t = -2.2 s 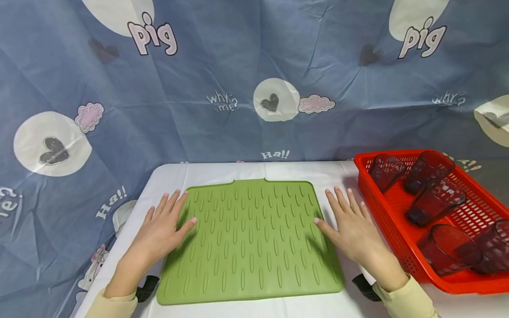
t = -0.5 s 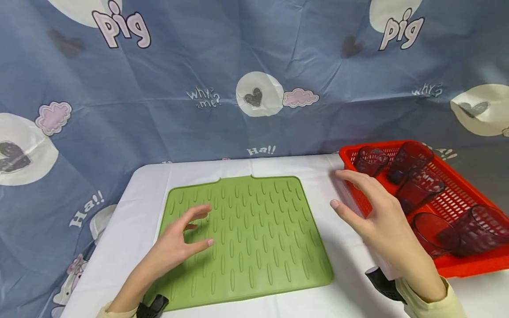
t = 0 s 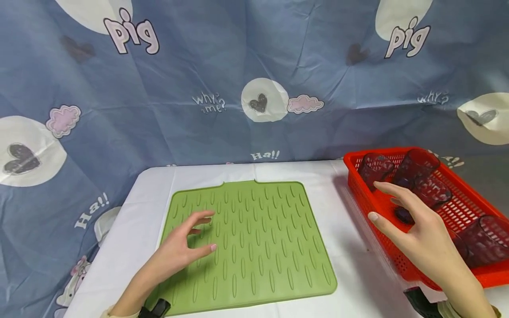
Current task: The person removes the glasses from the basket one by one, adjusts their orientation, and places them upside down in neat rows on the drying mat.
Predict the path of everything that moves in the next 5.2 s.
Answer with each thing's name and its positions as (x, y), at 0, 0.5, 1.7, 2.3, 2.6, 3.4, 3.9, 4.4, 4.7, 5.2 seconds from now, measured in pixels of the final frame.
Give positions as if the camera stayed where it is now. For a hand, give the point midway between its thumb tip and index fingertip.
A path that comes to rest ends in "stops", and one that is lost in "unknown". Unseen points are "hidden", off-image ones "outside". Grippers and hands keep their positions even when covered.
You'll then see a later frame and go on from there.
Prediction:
dark blue translucent glass: (436, 248) (436, 248) (436, 248) (443, 250) (444, 249) (447, 246) (449, 238) (453, 233) (457, 228) (451, 222)
left hand: (210, 229) (210, 231) (215, 241) stops
right hand: (366, 203) (397, 203) (427, 229) (425, 238) (425, 238) (429, 233) (436, 222) (443, 218) (445, 212) unknown

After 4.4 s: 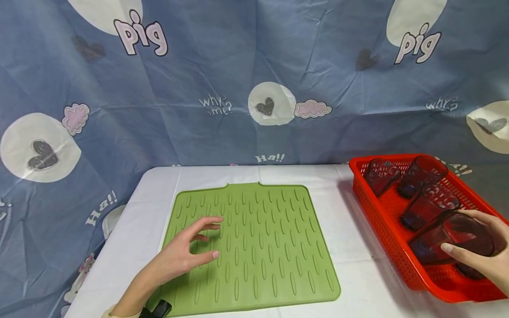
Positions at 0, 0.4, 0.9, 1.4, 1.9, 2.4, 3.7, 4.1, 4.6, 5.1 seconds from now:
dark blue translucent glass: (451, 238) (455, 234) (448, 226) (440, 217) (432, 208) (400, 206) (358, 201) (344, 202) (330, 206) (322, 212)

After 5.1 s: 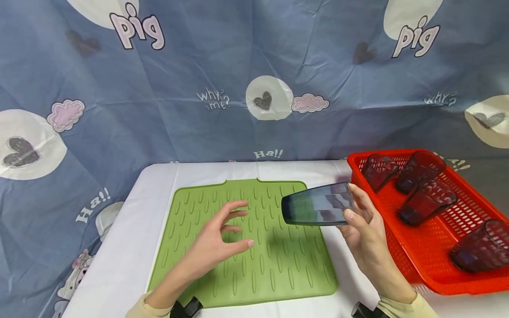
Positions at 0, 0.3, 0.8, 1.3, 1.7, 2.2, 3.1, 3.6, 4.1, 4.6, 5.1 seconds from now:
dark blue translucent glass: (318, 205) (313, 208) (303, 214) (299, 217) (298, 218) (296, 219) (268, 214) (243, 206) (228, 203) (208, 192) (192, 188)
left hand: (246, 222) (257, 220) (272, 220) (276, 223) (277, 223) (274, 225) (242, 219) (217, 211) (201, 202) (182, 193) (168, 188)
right hand: (340, 196) (334, 199) (324, 205) (319, 208) (317, 209) (316, 210) (312, 212) (317, 209) (322, 206) stops

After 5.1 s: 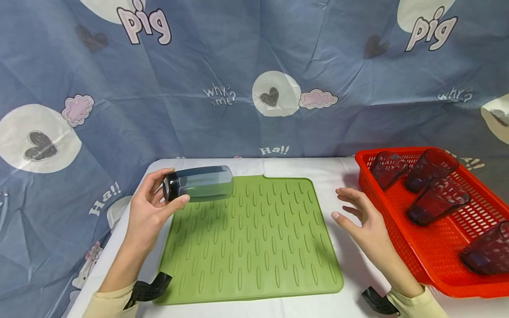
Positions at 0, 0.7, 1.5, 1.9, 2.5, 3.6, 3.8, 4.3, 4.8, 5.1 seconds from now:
dark blue translucent glass: (199, 185) (189, 184) (183, 185) (186, 183) (191, 181) (197, 185) stops
left hand: (175, 184) (164, 182) (162, 178) (168, 173) (178, 170) (188, 172) (188, 173) (189, 172) (186, 171) (179, 172)

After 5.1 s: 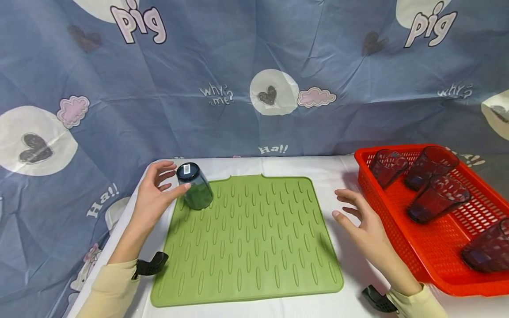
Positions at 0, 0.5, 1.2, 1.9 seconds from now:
left hand: (177, 173) (178, 178) (220, 207) (241, 227)
right hand: (330, 202) (330, 202) (328, 205) (335, 212)

